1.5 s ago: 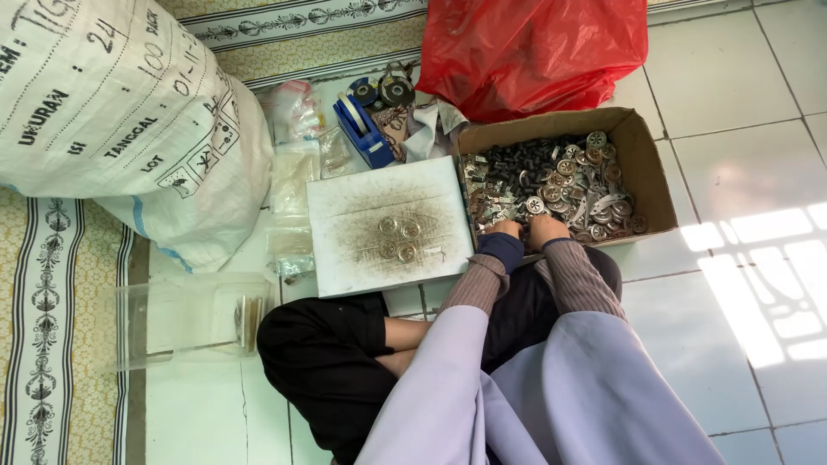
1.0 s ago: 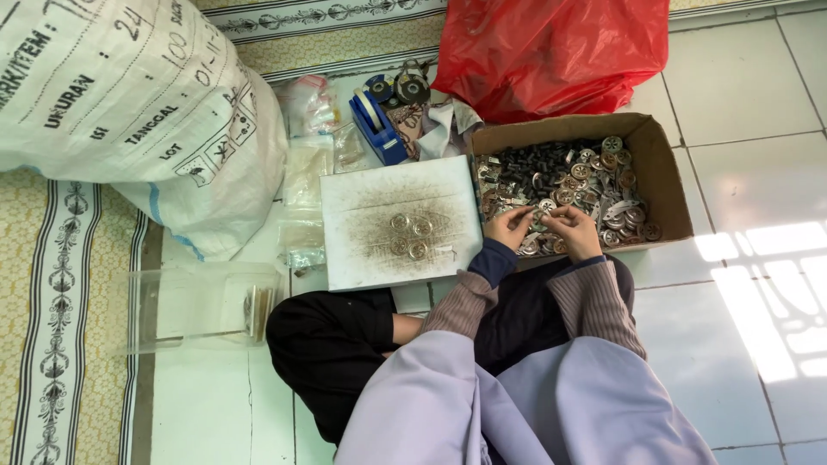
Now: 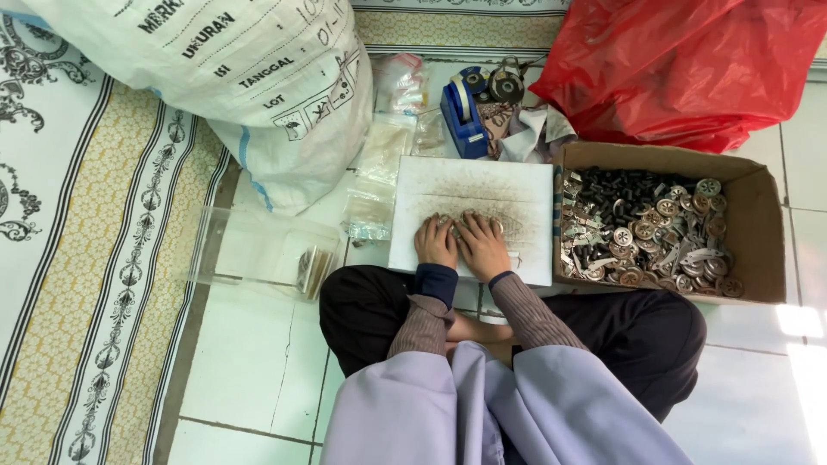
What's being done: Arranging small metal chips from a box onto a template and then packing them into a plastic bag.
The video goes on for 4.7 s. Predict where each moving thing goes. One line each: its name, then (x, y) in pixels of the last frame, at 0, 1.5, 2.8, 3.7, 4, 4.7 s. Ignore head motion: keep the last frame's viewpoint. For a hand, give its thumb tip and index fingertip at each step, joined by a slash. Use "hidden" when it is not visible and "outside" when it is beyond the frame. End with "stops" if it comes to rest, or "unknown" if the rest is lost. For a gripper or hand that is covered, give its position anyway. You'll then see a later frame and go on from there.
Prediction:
round silver metal chip: hidden hidden (509, 246) (493, 234) stops
left hand: (450, 229)/(451, 219) (611, 244)/(611, 229) (511, 250)/(507, 236) (591, 229)/(593, 205) (606, 251)/(614, 222) (613, 235)/(616, 223)
right hand: (459, 237)/(456, 221) (624, 243)/(633, 226) (520, 249)/(519, 236) (624, 223)/(631, 210) (615, 242)/(628, 224) (622, 237)/(628, 219)

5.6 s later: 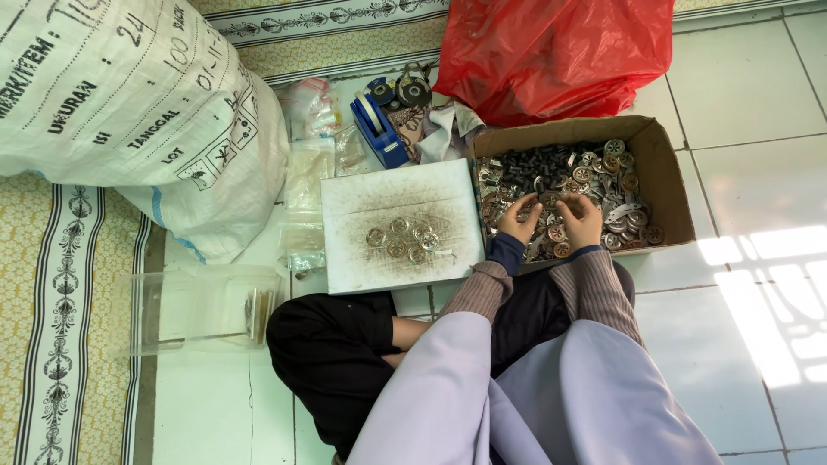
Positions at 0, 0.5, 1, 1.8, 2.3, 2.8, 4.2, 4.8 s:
round bronze metal chip: (548, 198) (453, 266) (409, 271) stops
round bronze metal chip: hidden hidden hidden hidden hidden (536, 221) (424, 274) (424, 274)
left hand: (540, 205)/(535, 194) (453, 267)/(454, 259) (404, 282)/(412, 276) (533, 239)/(530, 220) (535, 238)/(531, 221) (534, 226)/(530, 213) (540, 243)/(539, 225) (526, 238)/(520, 222)
right hand: (558, 202)/(562, 198) (463, 270)/(461, 264) (427, 278)/(418, 276) (549, 224)/(560, 208) (548, 231)/(548, 220) (543, 222)/(547, 213) (552, 217)/(557, 200) (537, 231)/(538, 223)

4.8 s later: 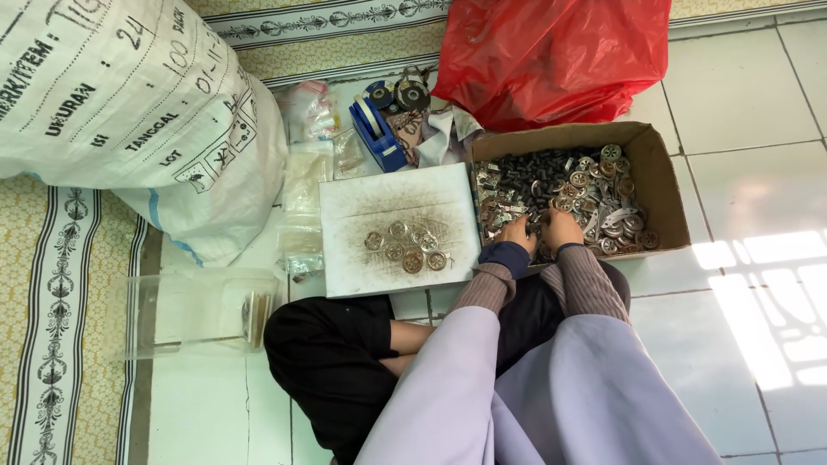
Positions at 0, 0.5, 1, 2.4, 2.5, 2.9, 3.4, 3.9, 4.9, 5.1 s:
round silver metal chip: hidden (538, 214) (407, 259) (403, 252) stops
round silver metal chip: hidden hidden hidden hidden hidden hidden (539, 219) (437, 244) hidden hidden
left hand: (533, 233)/(528, 217) (532, 217)/(534, 212) (405, 265)/(407, 264) (531, 256)/(535, 234) (531, 255)/(533, 236) (536, 249)/(539, 238) (532, 227)/(535, 212) (429, 245)/(430, 234) (409, 264)/(400, 235) (410, 265)/(401, 235)
right hand: (544, 226)/(545, 219) (542, 217)/(542, 209) (415, 259)/(413, 262) (533, 247)/(542, 231) (539, 249)/(544, 236) (545, 248)/(545, 239) (538, 222)/(542, 217) (446, 244)/(447, 234) (418, 265)/(416, 228) (417, 258)/(416, 222)

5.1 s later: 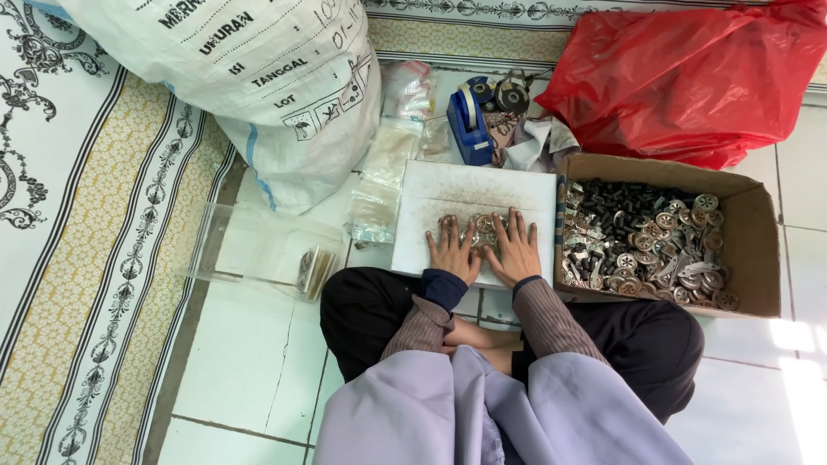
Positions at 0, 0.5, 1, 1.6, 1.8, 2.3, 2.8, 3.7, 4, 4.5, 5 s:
small clear plastic bag: hidden hidden hidden hidden (373, 210) (388, 226) (429, 237) (361, 268) (389, 258) (443, 245) (448, 246)
left hand: (475, 253)/(473, 221) (482, 250)/(472, 218) (387, 226)/(374, 204) (382, 228)/(379, 220) (387, 224)/(387, 225) (404, 228)/(406, 222) (432, 241)/(425, 245) (339, 250)/(332, 262) (375, 236)/(367, 250) (433, 241)/(426, 234) (439, 245)/(437, 240)
right hand: (484, 247)/(493, 212) (484, 244)/(492, 216) (422, 231)/(412, 214) (424, 231)/(422, 215) (425, 232)/(423, 216) (422, 235)/(425, 215) (431, 231)/(427, 225) (390, 219)/(387, 203) (389, 253)/(385, 219) (458, 237)/(456, 231) (461, 236)/(463, 214)

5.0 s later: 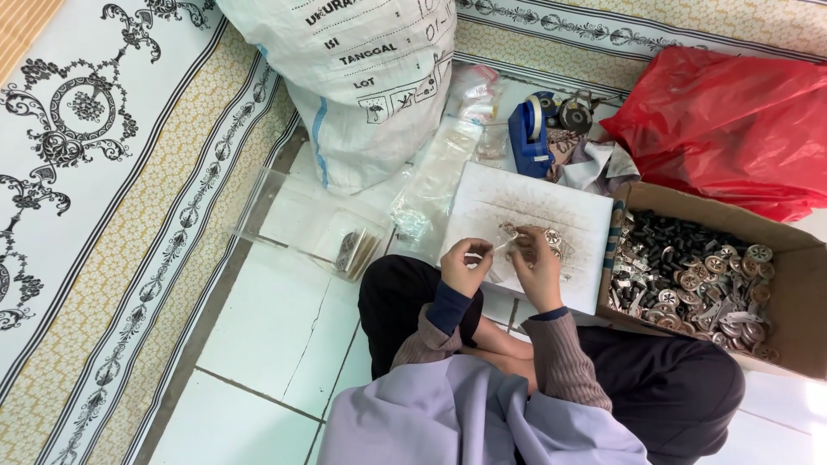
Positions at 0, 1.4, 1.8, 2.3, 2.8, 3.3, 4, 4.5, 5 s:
small clear plastic bag: (499, 256) (494, 261) (501, 258) (503, 249) (473, 221) (502, 241) (518, 245) (485, 203) (477, 225)
left hand: (490, 254)/(490, 248) (483, 253)/(479, 250) (491, 253)/(488, 250) (491, 236)/(488, 234) (468, 207)/(464, 203) (494, 233)/(488, 229) (525, 237)/(521, 234) (471, 187)/(468, 184) (469, 201)/(464, 199)
right hand: (513, 249)/(519, 228) (538, 271)/(544, 248) (529, 258)/(539, 245) (516, 246)/(523, 225) (526, 260)/(542, 225) (522, 267)/(537, 243) (534, 231)/(551, 212) (520, 251)/(528, 221) (517, 252)/(523, 228)

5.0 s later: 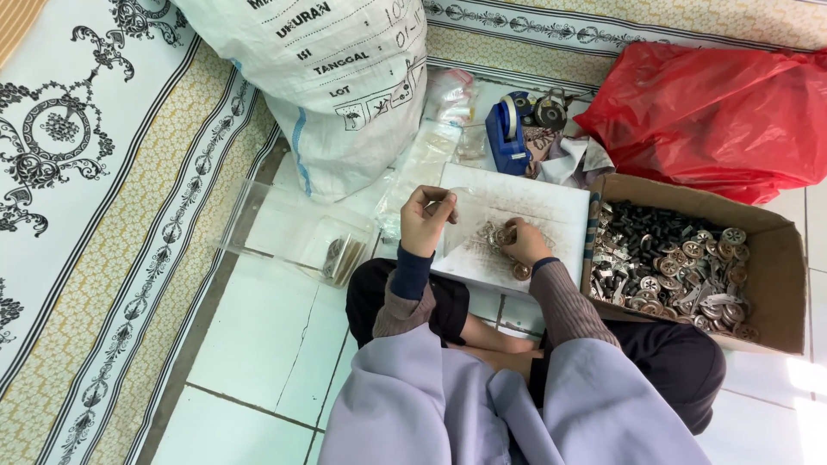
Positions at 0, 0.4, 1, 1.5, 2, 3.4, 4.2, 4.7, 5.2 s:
small clear plastic bag: (463, 222) (489, 227) (507, 233) (505, 227) (465, 220) (459, 219) (498, 232) (504, 235) (489, 221)
small bunch of round metal chips: (501, 235) (511, 236) (545, 216) hidden hidden hidden hidden hidden hidden
left hand: (453, 199)/(449, 197) (477, 208)/(473, 206) (494, 216)/(490, 213) (488, 206)/(484, 207) (452, 195)/(447, 194) (437, 184)/(440, 181) (481, 203)/(480, 203) (501, 208)/(499, 208) (475, 199)/(472, 198)
right hand: (503, 248)/(508, 224) (502, 245)/(510, 229) (539, 222)/(554, 208) (529, 212)/(529, 196) (489, 248)/(474, 228) (514, 279)/(506, 250) (532, 257)/(536, 241) (508, 221)/(518, 219) (522, 282)/(497, 259)

